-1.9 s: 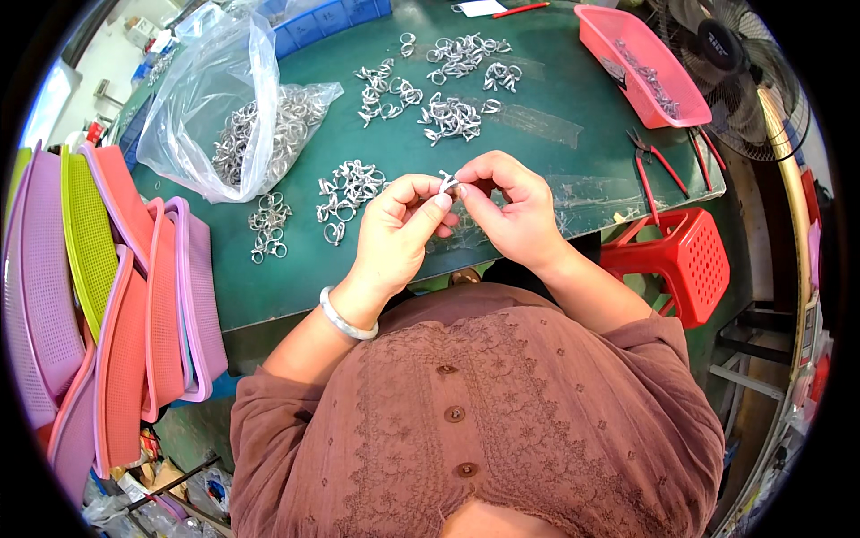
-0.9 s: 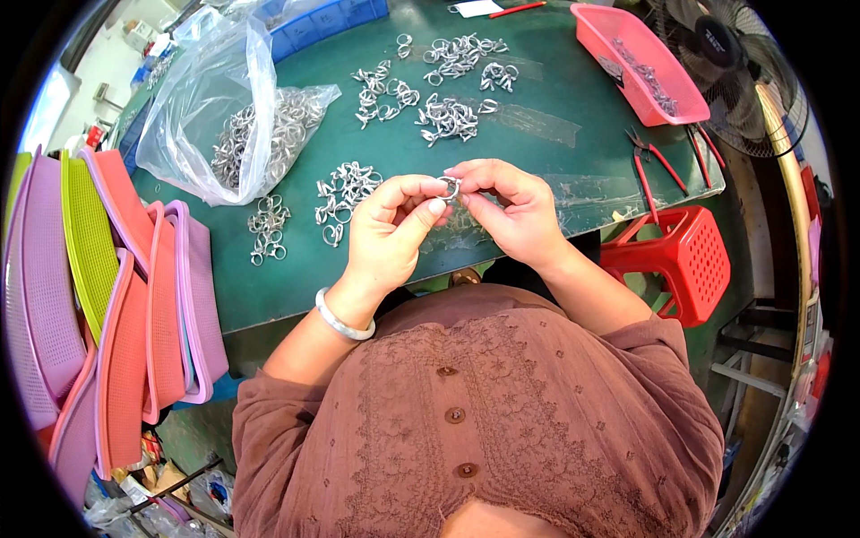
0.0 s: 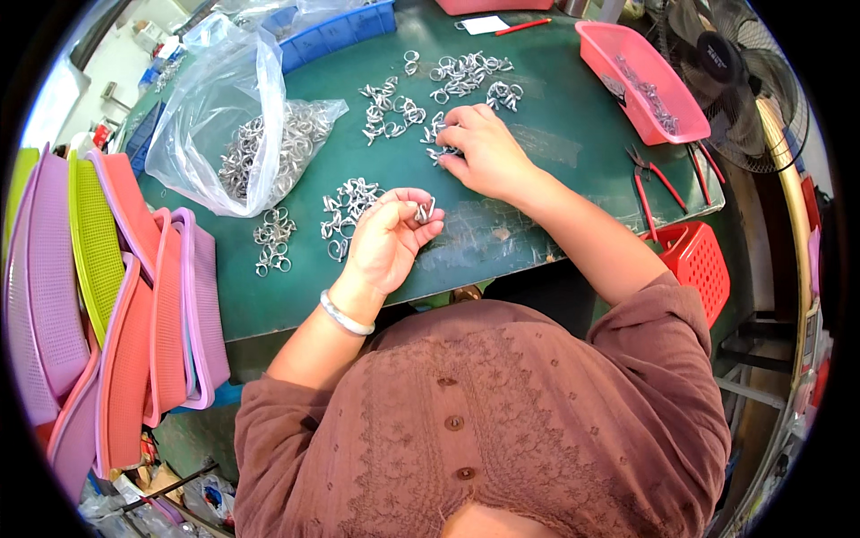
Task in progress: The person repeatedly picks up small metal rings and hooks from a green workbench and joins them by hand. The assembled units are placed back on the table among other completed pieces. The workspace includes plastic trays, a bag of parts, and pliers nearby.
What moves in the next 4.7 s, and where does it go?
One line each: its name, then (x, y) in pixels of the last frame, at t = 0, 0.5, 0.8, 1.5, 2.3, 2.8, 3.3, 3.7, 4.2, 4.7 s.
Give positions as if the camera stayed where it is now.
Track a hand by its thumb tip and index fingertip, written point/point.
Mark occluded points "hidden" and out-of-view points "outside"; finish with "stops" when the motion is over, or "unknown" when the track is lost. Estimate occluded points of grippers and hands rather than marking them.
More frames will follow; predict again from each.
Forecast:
silver metal ring: (425, 211) (420, 230) hidden hidden hidden hidden hidden hidden hidden hidden
silver metal ring: hidden (444, 151) (464, 129) (467, 124) (462, 128) stops
left hand: (409, 202)/(422, 193) (428, 194)/(426, 177) (447, 169)/(438, 147) (462, 133)/(460, 131) (457, 148)/(456, 143) (451, 141)/(451, 138) (457, 145)/(457, 145) (454, 147)/(456, 144) (451, 141)/(453, 132) (455, 144)/(456, 141)
right hand: (449, 158)/(446, 144) (453, 146)/(450, 143) (468, 122)/(464, 122) (476, 122)/(463, 117) (470, 130)/(453, 114) (466, 135)/(456, 118) (468, 139)/(460, 119) (467, 133)/(458, 114) (466, 135)/(458, 117) (469, 141)/(463, 118)

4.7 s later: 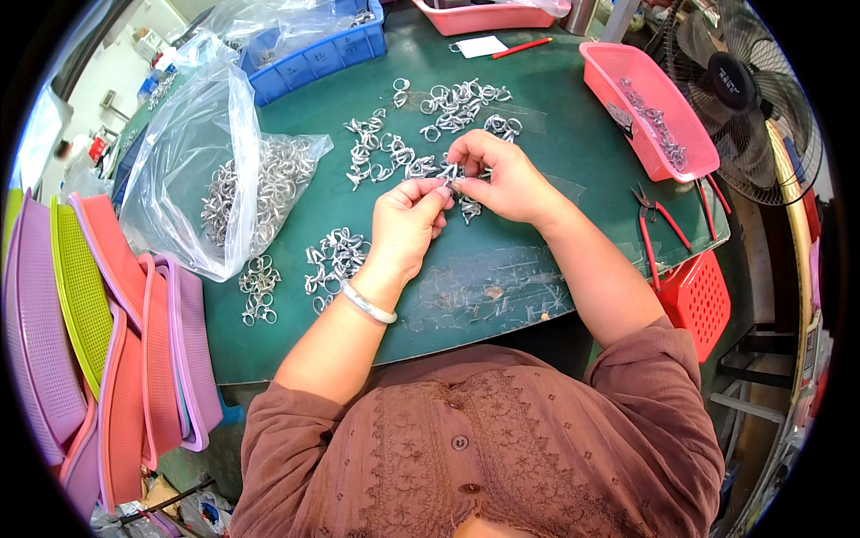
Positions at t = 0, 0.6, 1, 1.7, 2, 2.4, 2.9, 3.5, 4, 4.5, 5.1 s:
silver metal ring: (451, 175) (449, 174) (450, 173) (425, 189) (421, 205) hidden hidden hidden hidden hidden hidden
silver metal ring: hidden hidden hidden (457, 171) (466, 164) (466, 156) (455, 171) (450, 173) (453, 170) (463, 162) (465, 176)
left hand: (446, 190)/(448, 185) (444, 183)/(447, 175) (447, 185)/(450, 173) (419, 179)/(422, 184) (421, 183)/(427, 173) (447, 190)/(444, 179) (449, 193)/(436, 166) (454, 194)/(446, 179) (440, 187)/(440, 196) (450, 196)/(443, 200) (453, 190)/(454, 186)
right hand: (462, 185)/(455, 160) (459, 186)/(445, 153) (462, 183)/(448, 146) (473, 176)/(477, 168) (479, 164)/(482, 159) (479, 159)/(477, 154) (469, 170)/(466, 164) (469, 168)/(464, 162) (469, 171)/(469, 163) (471, 157)/(467, 154) (463, 169)/(452, 169)

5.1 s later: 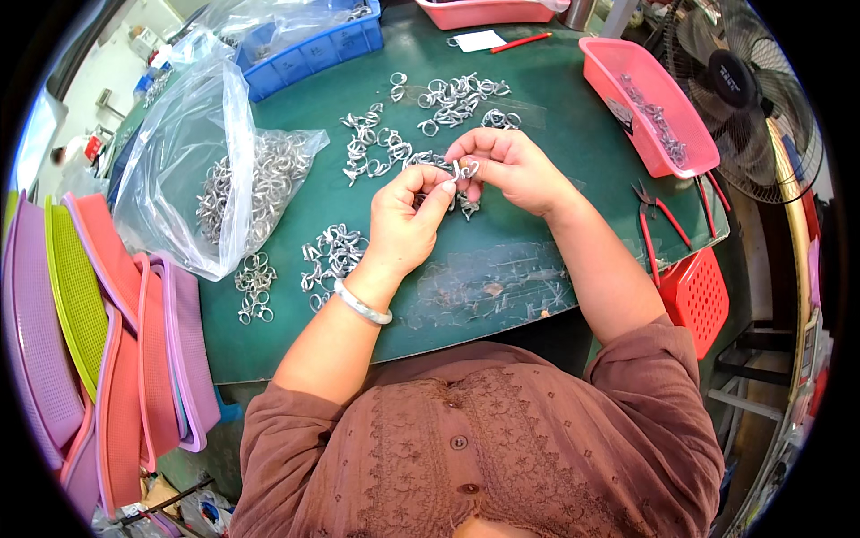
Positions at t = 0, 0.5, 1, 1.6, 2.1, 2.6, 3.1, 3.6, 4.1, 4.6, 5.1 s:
silver metal ring: (464, 171) (454, 173) (451, 174) (450, 168) (451, 172) (428, 180) hidden hidden hidden hidden hidden
silver metal ring: hidden hidden hidden hidden hidden (482, 158) (468, 174) (460, 180) (457, 179) (420, 171) hidden
left hand: (451, 185)/(453, 181) (437, 176)/(446, 177) (437, 174)/(442, 184) (440, 180)/(440, 182) (439, 179)/(438, 177) (412, 175)/(426, 162) (449, 185)/(455, 184) (450, 184)/(451, 189) (447, 182)/(448, 181) (407, 175)/(418, 170) (420, 171)/(429, 163)
right hand: (462, 164)/(451, 163) (465, 159)/(456, 157) (463, 167)/(453, 149) (464, 167)/(452, 144) (474, 162)/(458, 133) (489, 157)/(477, 142) (468, 164)/(455, 149) (468, 164)/(451, 141) (470, 176)/(452, 149) (478, 171)/(457, 147) (472, 152)/(459, 131)

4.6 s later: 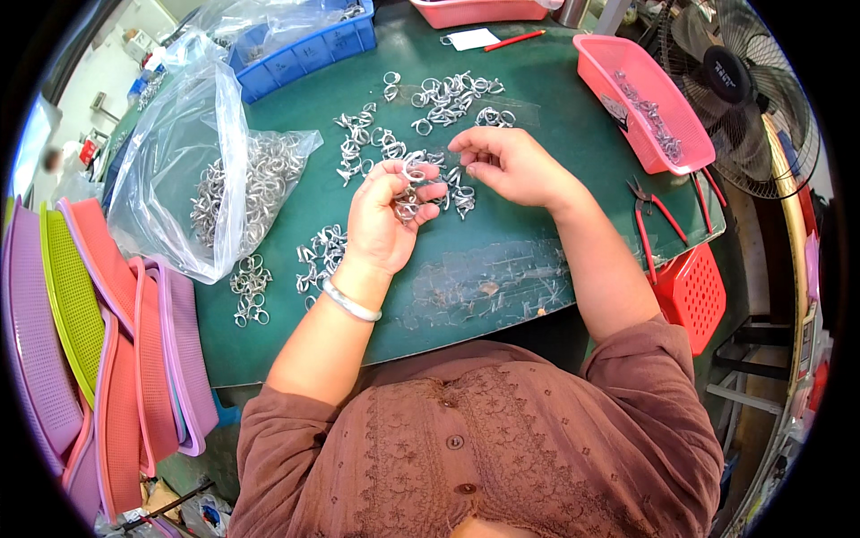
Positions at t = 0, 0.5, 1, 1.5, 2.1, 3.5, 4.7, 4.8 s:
silver metal ring: hidden (462, 155) (464, 166) (452, 173) (450, 178) hidden hidden hidden
left hand: (401, 175)/(411, 169) (414, 170)/(423, 162) (437, 181)/(450, 185) (444, 184)/(448, 188) (442, 185)/(441, 182) (426, 177)/(431, 170) (441, 182)/(441, 170) (442, 182)/(442, 171)
right hand: (472, 170)/(451, 146) (466, 150)/(453, 129) (461, 161)/(446, 144) (461, 154)/(442, 140) (464, 166)/(444, 143) (474, 157)/(464, 148) (462, 171)/(457, 163) (462, 173)/(456, 165)

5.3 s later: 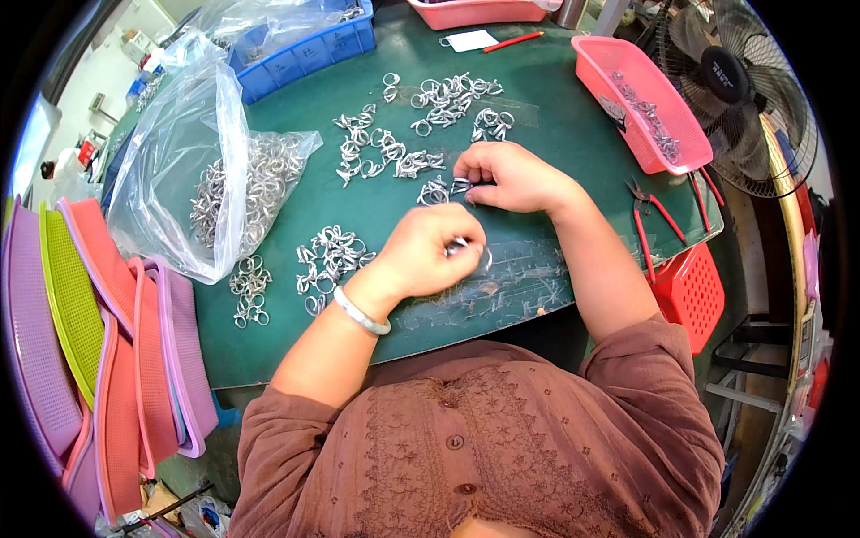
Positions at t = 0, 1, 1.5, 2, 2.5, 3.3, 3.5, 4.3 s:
silver metal ring: (481, 258) (487, 279) stops
silver metal ring: (461, 186) (463, 178) (449, 184) (409, 182) (407, 203) hidden hidden hidden
silver metal ring: hidden hidden hidden (443, 187) (443, 174) stops
left hand: (470, 249)/(473, 245) (448, 190)/(454, 190) (439, 180)/(442, 181) (392, 164)/(402, 162) (406, 168)/(414, 167) (436, 190)/(439, 185) (437, 195)/(435, 189) (430, 185)/(426, 179)
right hand: (476, 192)/(463, 175) (459, 171)/(447, 167) (462, 173)/(439, 148) (457, 190)/(450, 177) (455, 168)/(455, 165) (451, 174)/(443, 163) stops

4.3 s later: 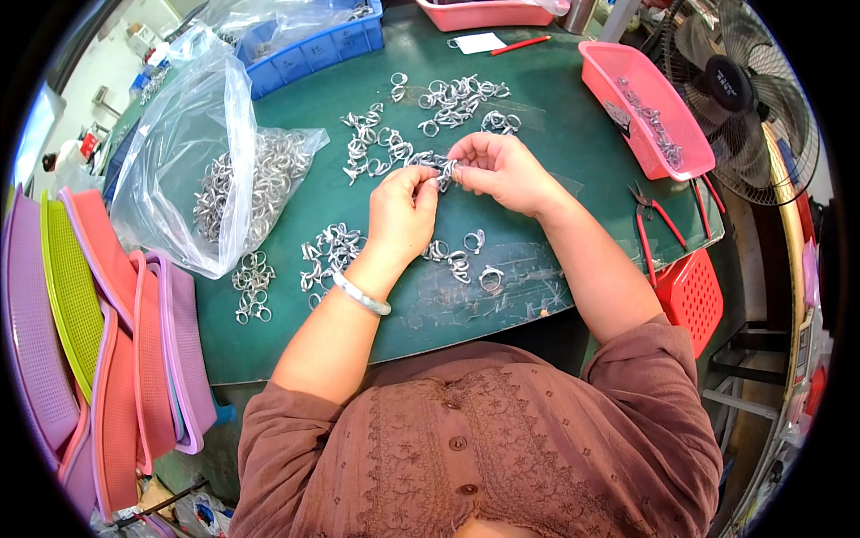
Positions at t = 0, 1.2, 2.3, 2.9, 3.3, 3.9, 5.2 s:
silver metal ring: (446, 171) (452, 154) (447, 163) (452, 163) (449, 163) (413, 165) hidden
silver metal ring: hidden (456, 193) (456, 193) (456, 193) (456, 193) (456, 193) (458, 168)
left hand: (436, 185)/(433, 179) (444, 187)/(442, 175) (446, 181)/(447, 168) (445, 183)/(447, 170) (445, 185)/(447, 172) (399, 158)/(405, 161) (447, 196)/(441, 172)
right hand: (455, 175)/(450, 163) (464, 159)/(449, 134) (460, 181)/(451, 114) (467, 167)/(455, 113) (470, 166)/(451, 118) (467, 190)/(462, 177) (463, 161)/(458, 159)

